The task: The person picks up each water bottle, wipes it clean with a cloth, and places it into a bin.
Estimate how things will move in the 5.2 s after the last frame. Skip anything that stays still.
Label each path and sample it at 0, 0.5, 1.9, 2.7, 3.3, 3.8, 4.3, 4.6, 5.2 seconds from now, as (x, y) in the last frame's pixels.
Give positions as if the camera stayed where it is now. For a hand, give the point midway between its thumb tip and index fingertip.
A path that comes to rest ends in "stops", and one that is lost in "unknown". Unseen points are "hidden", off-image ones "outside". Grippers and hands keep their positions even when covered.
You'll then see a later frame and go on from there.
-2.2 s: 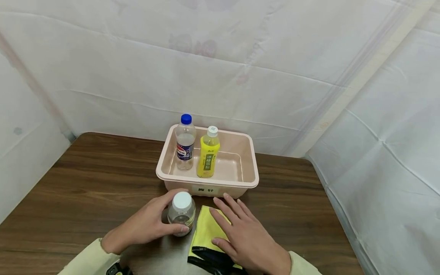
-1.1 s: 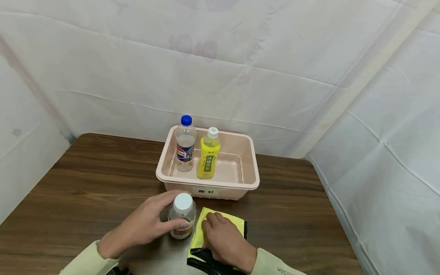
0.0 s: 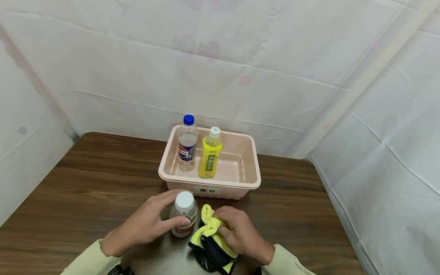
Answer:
yellow cloth with black trim: (212, 240) (210, 226) (199, 226) (201, 235) (204, 242) (209, 233) (206, 218) (203, 214) (202, 216)
right hand: (207, 226) (213, 211) (198, 211) (197, 218) (198, 226) (208, 214) (204, 203) (199, 199) (194, 199)

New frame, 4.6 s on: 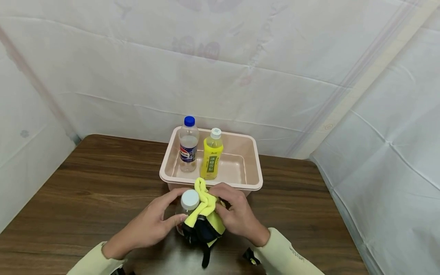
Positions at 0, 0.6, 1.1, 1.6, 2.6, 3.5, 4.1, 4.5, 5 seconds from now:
yellow cloth with black trim: (204, 216) (203, 218) (205, 227) (209, 233) (214, 235) (209, 224) (206, 237) (208, 241) (208, 245)
right hand: (201, 201) (196, 201) (199, 205) (199, 208) (206, 213) (203, 202) (201, 209) (201, 219) (201, 230)

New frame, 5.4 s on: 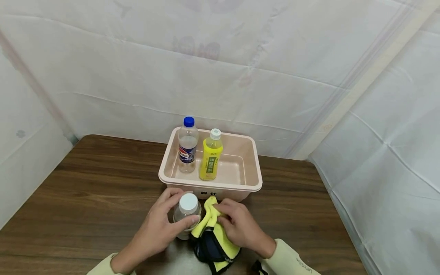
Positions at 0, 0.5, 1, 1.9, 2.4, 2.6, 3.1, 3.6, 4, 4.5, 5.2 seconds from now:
yellow cloth with black trim: (214, 236) (210, 222) (205, 225) (208, 247) (220, 244) (221, 240) (222, 240) (226, 240) stops
right hand: (206, 216) (200, 201) (198, 203) (198, 227) (211, 238) (209, 233) (198, 241) (209, 228) unknown

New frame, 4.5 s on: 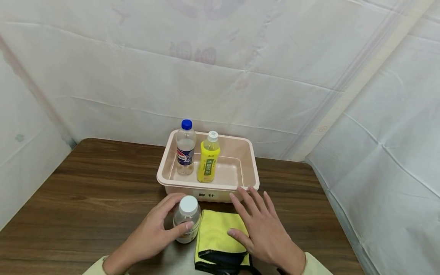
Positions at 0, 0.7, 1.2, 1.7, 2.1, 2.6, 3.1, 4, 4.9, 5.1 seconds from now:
clear plastic bottle with wide white cap: (187, 220) (186, 220) (186, 220) (187, 221) (187, 221) (188, 222) (189, 220) (191, 215) (195, 206) (196, 205)
left hand: (188, 211) (190, 212) (189, 212) (188, 212) (188, 215) (189, 215) (190, 213) (193, 211) (196, 204) (198, 201)
right hand: (224, 212) (239, 187) (245, 176) (247, 166) stops

